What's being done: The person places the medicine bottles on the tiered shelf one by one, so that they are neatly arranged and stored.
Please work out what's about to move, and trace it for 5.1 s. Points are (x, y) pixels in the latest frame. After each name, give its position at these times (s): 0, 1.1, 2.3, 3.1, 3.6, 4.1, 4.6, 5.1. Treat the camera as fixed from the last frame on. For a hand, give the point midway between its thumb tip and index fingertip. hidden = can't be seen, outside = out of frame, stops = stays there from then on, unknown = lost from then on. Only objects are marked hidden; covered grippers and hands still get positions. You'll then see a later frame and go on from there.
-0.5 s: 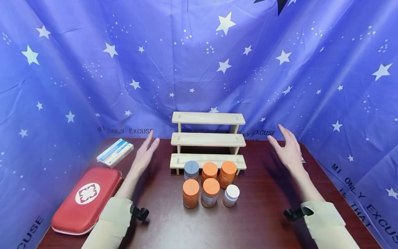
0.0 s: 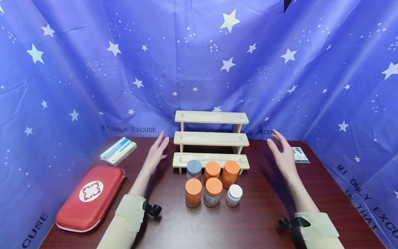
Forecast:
small white medicine bottle: (234, 196) (234, 196) (234, 196) (233, 196) (240, 192) (252, 180) (259, 162) (249, 133)
left hand: (168, 134) (176, 137) stops
right hand: (275, 135) (252, 162) (242, 188) (236, 195) (243, 190) (257, 177) (264, 159) (253, 128)

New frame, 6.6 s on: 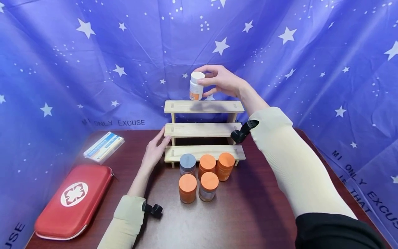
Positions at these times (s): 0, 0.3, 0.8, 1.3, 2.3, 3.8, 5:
small white medicine bottle: (197, 86) (190, 88) (186, 95) stops
right hand: (198, 77) (191, 79) (185, 87) (186, 90) (215, 99) (227, 158) (228, 162)

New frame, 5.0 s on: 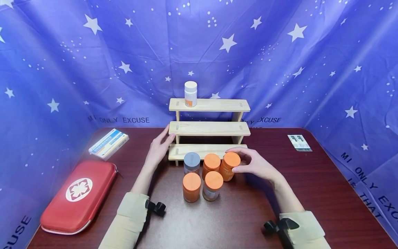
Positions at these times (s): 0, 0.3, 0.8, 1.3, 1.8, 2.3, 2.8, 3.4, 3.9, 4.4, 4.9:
tall orange medicine bottle: (230, 167) (232, 164) (232, 154) (231, 129) (223, 106) (216, 87) (211, 89) stops
right hand: (233, 162) (236, 158) (236, 148) (234, 120) (226, 95) (217, 75) (212, 76) (213, 79) (213, 79) (215, 80) (227, 88)

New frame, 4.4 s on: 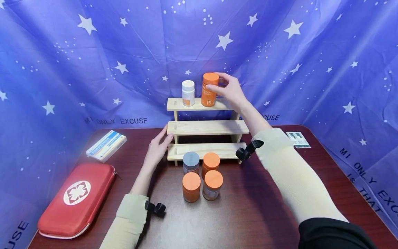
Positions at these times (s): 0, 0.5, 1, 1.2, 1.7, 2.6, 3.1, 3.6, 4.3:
right hand: (212, 79) (224, 86) (236, 114) (240, 123) (238, 144) (227, 174) (221, 178) (216, 180) (219, 183)

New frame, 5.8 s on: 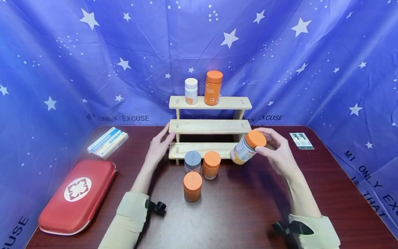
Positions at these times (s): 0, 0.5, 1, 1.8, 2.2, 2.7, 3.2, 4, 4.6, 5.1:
clear bottle with orange cap and white label: (248, 147) (254, 127) (258, 92) (241, 75) (237, 81) (236, 87) stops
right hand: (259, 140) (266, 119) (269, 80) (247, 61) (243, 67) (241, 75) (240, 76) (241, 77) (253, 87) (254, 115)

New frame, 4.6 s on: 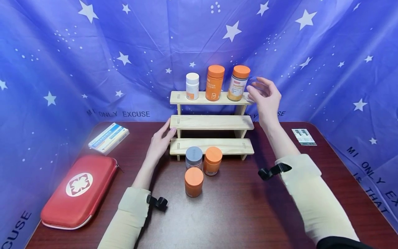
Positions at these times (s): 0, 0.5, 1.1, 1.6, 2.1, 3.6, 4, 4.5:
orange bottle with small white label: (213, 160) (213, 160) (213, 160) (213, 160) (212, 161) (222, 147) (220, 127) (214, 115)
right hand: (255, 82) (256, 111) (238, 131) (223, 146) (214, 157) (227, 140) (224, 119) (216, 105)

